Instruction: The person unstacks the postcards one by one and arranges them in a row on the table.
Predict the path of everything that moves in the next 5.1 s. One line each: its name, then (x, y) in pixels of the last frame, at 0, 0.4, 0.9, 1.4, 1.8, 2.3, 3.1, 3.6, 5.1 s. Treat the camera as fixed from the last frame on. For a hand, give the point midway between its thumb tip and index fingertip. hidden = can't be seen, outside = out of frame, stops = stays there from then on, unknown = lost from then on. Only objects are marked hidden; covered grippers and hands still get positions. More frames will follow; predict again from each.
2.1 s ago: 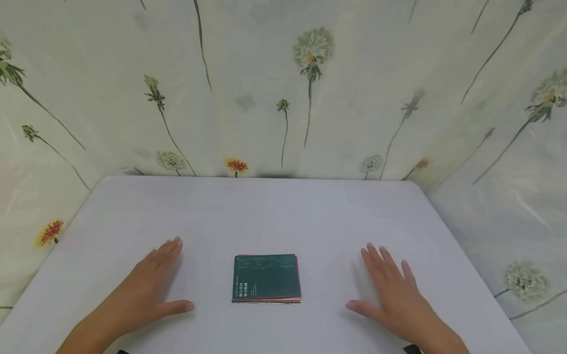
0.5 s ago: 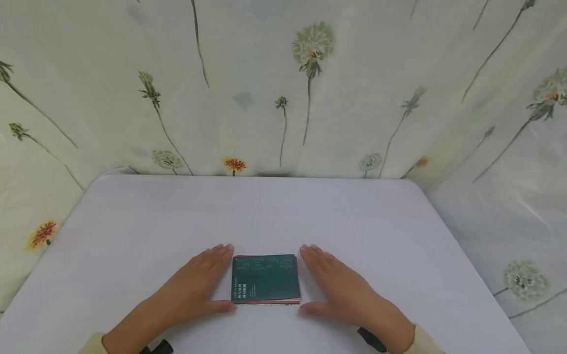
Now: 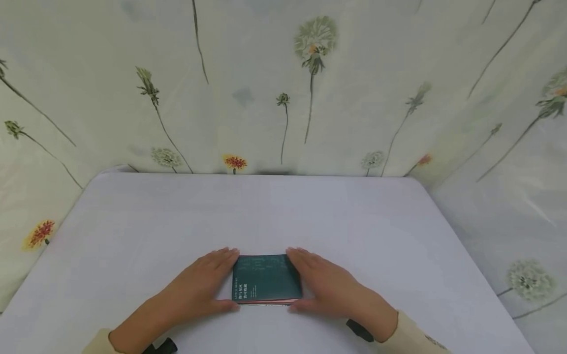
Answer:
dark green postcard: (266, 277) (266, 277) (267, 275) (268, 268) (267, 255) (268, 244) (271, 229) (272, 221) (266, 198)
left hand: (251, 275) (252, 274) (253, 272) (253, 266) (253, 255) (255, 245) (260, 231) (261, 223) (258, 199)
right hand: (299, 274) (298, 273) (299, 271) (300, 265) (299, 255) (300, 245) (301, 231) (302, 222) (295, 197)

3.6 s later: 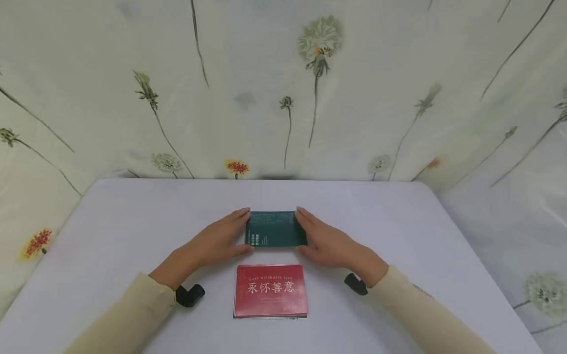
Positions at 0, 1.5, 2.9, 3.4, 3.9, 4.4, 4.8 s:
dark green postcard: (276, 228) (269, 204) stops
left hand: (264, 230) (261, 204) (260, 213) (263, 225) (263, 242) (265, 262) (266, 276)
right hand: (306, 229) (299, 203) (298, 209) (300, 223) (299, 239) (299, 255) (300, 271)

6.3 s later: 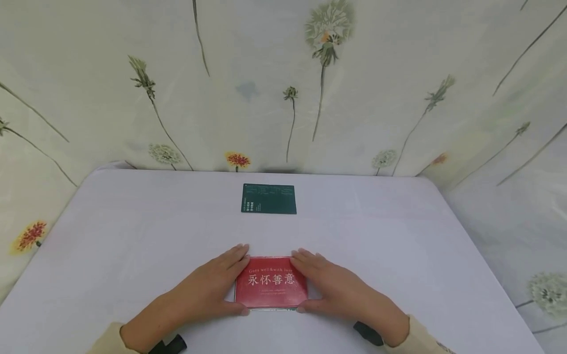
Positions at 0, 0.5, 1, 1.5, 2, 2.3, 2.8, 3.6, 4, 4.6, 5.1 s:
red postcard with a line of Chinese characters: (271, 282) (271, 283) (272, 284) (272, 287) (273, 284) (274, 281) (281, 274) (294, 263) (303, 259) (312, 254) (320, 249)
left hand: (263, 281) (262, 281) (262, 283) (262, 286) (263, 283) (263, 281) (269, 274) (283, 264) (291, 261) (300, 255) (307, 251)
right hand: (304, 280) (303, 282) (304, 283) (304, 284) (307, 281) (308, 278) (314, 271) (324, 262) (331, 258) (338, 253) (345, 248)

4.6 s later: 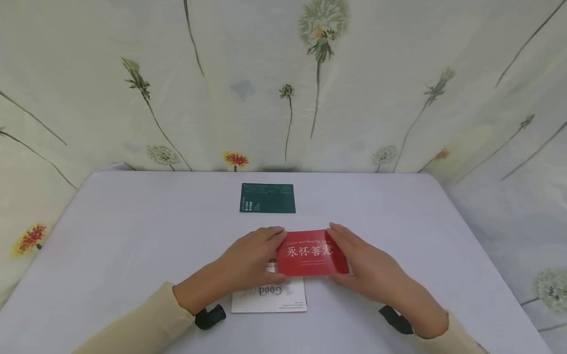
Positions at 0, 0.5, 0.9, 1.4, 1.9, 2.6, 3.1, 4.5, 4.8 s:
red postcard with a line of Chinese characters: (311, 253) (319, 248) (324, 241) (328, 234) (330, 223) (331, 206) (330, 198) (324, 197) (325, 196)
left hand: (299, 255) (306, 250) (312, 244) (316, 236) (319, 225) (320, 209) (321, 200) stops
right hand: (338, 252) (344, 247) (348, 241) (352, 233) (354, 221) (354, 205) (352, 198) (346, 197) (346, 196)

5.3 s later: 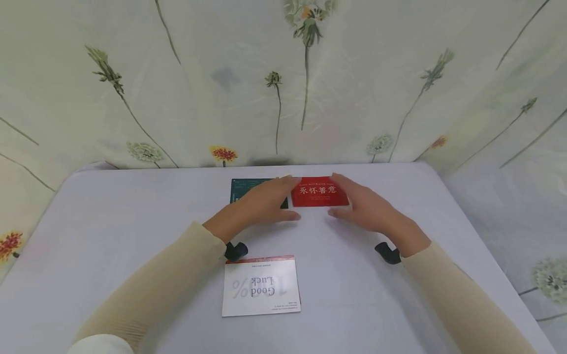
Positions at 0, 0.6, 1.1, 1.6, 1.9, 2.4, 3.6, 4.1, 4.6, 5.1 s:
white Good Luck postcard: (261, 287) (261, 287) (261, 287) (260, 288) (259, 288) (260, 288) (241, 265) (221, 239) (209, 220) (199, 206)
left hand: (310, 199) (293, 233) (272, 263) (255, 282) (255, 286) (255, 287) (230, 264) (210, 241) (199, 224) (194, 208)
right hand: (339, 195) (320, 229) (307, 254) (293, 283) (292, 285) (293, 286) (279, 262) (262, 237) (248, 218) (237, 205)

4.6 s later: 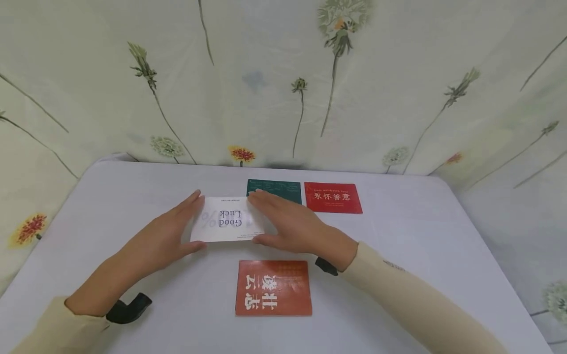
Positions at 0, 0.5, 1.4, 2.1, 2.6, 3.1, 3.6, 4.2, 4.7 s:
white Good Luck postcard: (228, 218) (219, 203) (213, 193) stops
left hand: (218, 221) (212, 205) (210, 193) (211, 195) (229, 203) (251, 232) (266, 266) (270, 287) (270, 287)
right hand: (265, 219) (254, 205) (246, 194) (248, 195) (260, 205) (284, 226) (295, 262) (303, 289) (303, 289)

